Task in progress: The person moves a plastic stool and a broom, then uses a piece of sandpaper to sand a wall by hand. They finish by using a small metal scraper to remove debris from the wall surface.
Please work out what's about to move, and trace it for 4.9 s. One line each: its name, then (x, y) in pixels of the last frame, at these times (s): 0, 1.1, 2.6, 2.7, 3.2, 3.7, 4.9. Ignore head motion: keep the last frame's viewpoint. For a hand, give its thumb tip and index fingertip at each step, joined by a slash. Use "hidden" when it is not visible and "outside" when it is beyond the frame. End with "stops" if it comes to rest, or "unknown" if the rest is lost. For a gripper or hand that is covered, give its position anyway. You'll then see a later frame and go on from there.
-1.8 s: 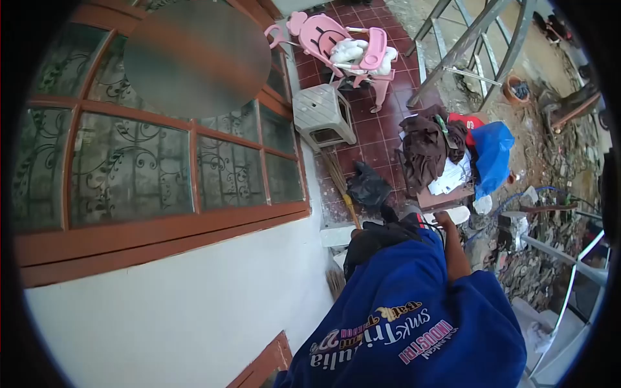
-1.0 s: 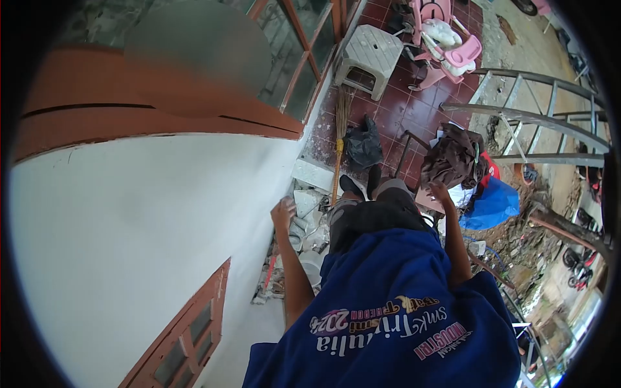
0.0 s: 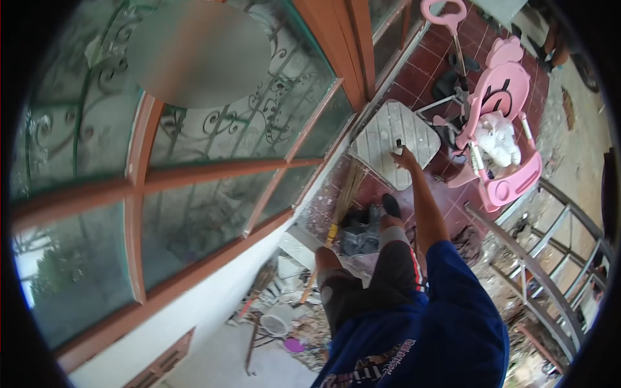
grey plastic stool: (396, 145) (394, 143) (397, 146) (399, 152) (390, 188) (356, 226) (425, 173)
left hand: (323, 339)/(328, 336) (353, 361)/(358, 360) (347, 349)/(351, 347) (346, 349)/(350, 346) (366, 343)/(372, 342) (362, 350)/(366, 349) (303, 323)/(306, 324)
right hand: (389, 153)/(399, 144) (388, 145)/(397, 143) (387, 137)/(404, 147) (391, 139)/(406, 152) (384, 174)/(400, 187) (368, 201)/(378, 218) (442, 153)/(439, 147)

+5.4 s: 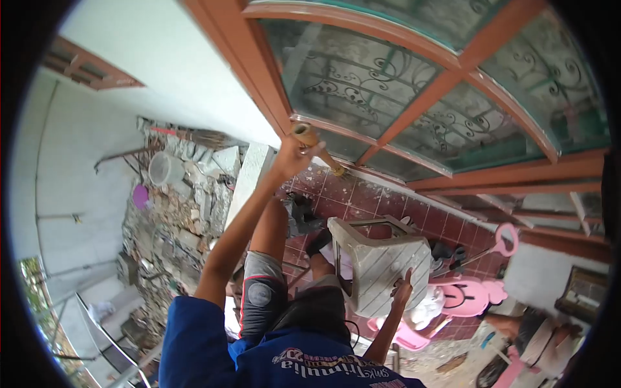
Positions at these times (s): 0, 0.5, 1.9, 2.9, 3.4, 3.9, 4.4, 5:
grey plastic stool: (382, 267) (379, 265) (253, 202) (257, 196) (258, 195) (250, 197) (234, 193) (223, 194)
stick broom with bamboo handle: (320, 151) (347, 140) (362, 149) (365, 154) (360, 153) (351, 154) (362, 148) (366, 150)
left hand: (321, 144)/(316, 133) (371, 131)/(358, 120) (348, 125)/(349, 116) (348, 129)/(350, 121) (347, 126)/(347, 121) (344, 130)/(340, 122) (350, 127)/(350, 118) (357, 128)/(357, 120)
right hand: (412, 269)/(395, 283) (395, 267)/(387, 283) (262, 230)/(272, 216) (261, 215)/(267, 208) (286, 190)/(293, 192) (270, 182)/(280, 186) (256, 183)/(265, 185) (234, 183)/(239, 185)

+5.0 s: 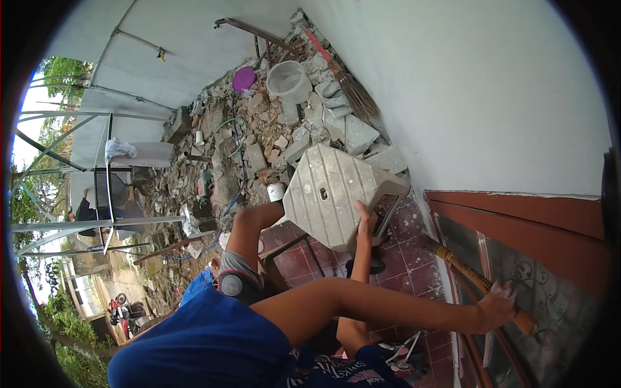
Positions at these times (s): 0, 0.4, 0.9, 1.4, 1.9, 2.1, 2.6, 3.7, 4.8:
grey plastic stool: (336, 195) (326, 186) (347, 167) (344, 190) (343, 186) (341, 178) (360, 173) hidden (371, 146)
stick broom with bamboo handle: (472, 275) (470, 273) (471, 276) (471, 276) (500, 286) (494, 280) (499, 296) (497, 287) hidden
left hand: (498, 317)/(505, 308) (498, 316)/(504, 307) (498, 317)/(506, 308) (498, 316)/(508, 302) (494, 311)/(503, 295) (500, 310)/(505, 291) (492, 309)/(492, 297) (496, 297)/(496, 279) unknown
right hand: (358, 200)/(359, 201) (344, 192)/(349, 190) (372, 195)/(369, 190) (383, 221)/(384, 222) (364, 216)/(370, 224) (360, 214)/(369, 221) (388, 198)/(397, 207) (437, 249)/(445, 261) (530, 235)/(555, 258)

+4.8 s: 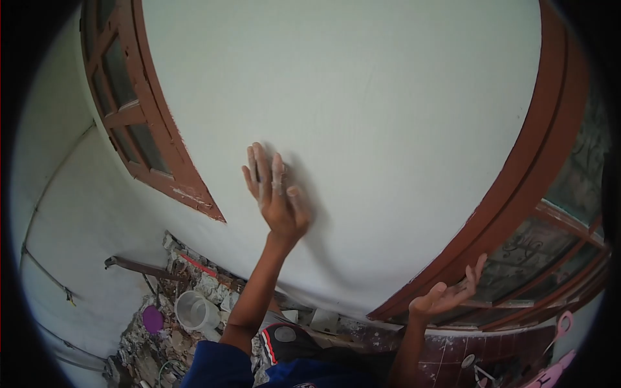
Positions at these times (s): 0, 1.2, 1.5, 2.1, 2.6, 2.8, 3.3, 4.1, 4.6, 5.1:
grey plastic stool: (330, 339) (317, 333) (317, 333) (328, 340) (315, 328) (315, 328) (348, 348) (356, 365) (339, 366) (376, 371)
small piece of sandpaper: (272, 178) (262, 162) (270, 169) (247, 135) (215, 96) (250, 99) (258, 90) (214, 76) (229, 66) (287, 46)
left hand: (294, 187)/(279, 154) (301, 168)/(283, 136) (310, 173)/(287, 135) (283, 149)/(247, 112) (272, 95)/(224, 75) (296, 109)/(248, 75) (299, 103)/(252, 70) (238, 70)/(210, 67) (260, 57)/(216, 61) (328, 43)/(271, 49)
right hand: (448, 281)/(472, 263) (318, 342)/(332, 339) (315, 345)/(332, 342) (345, 343)/(353, 337) (439, 302)/(436, 304) (415, 331)/(412, 333) (341, 371)/(339, 375) (350, 367)/(356, 363) (339, 369)/(337, 370) (377, 364)/(365, 362)

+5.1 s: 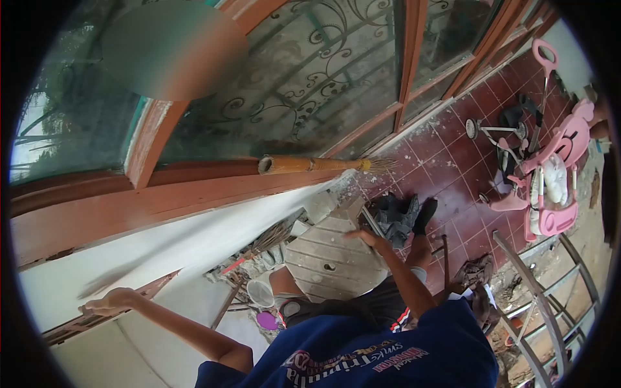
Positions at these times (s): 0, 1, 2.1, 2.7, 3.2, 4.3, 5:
grey plastic stool: (333, 260) (368, 234) (373, 219) (359, 226) (338, 225) (339, 238) (339, 238)
small piece of sandpaper: (90, 309) (95, 290) (96, 286) (102, 287) (159, 261) (156, 246) (172, 225)
left hand: (88, 309)/(88, 299) (96, 292)/(90, 286) (97, 292)/(84, 280) (106, 276)/(93, 286) (178, 239)/(150, 253) (175, 232)/(144, 244) (178, 222)/(159, 220)
right hand: (349, 236)/(345, 236) (394, 216)/(386, 215) (386, 209)/(380, 208) (382, 210)/(386, 200) (358, 205)/(360, 201) (344, 204)/(351, 199) (349, 205)/(355, 201)

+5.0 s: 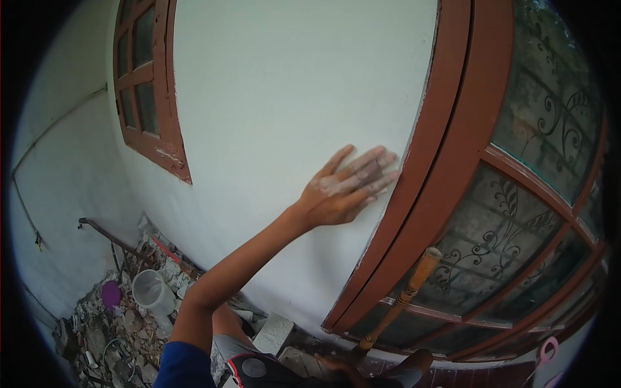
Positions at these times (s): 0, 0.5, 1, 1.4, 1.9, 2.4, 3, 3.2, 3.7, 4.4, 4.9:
small piece of sandpaper: (370, 175) (345, 129) (350, 209) (325, 274) (306, 298) (326, 270) (326, 272) (330, 277) (328, 267) (321, 263) (337, 272)
left hand: (365, 181)/(391, 160) (361, 161)/(386, 140) (353, 219)/(373, 206) (325, 281)/(333, 278) (318, 305)/(318, 300) (335, 280)/(332, 275) (330, 278)/(325, 275) (334, 281)/(330, 276) (333, 276)/(331, 274) (328, 270)/(325, 268) (335, 275)/(332, 273)

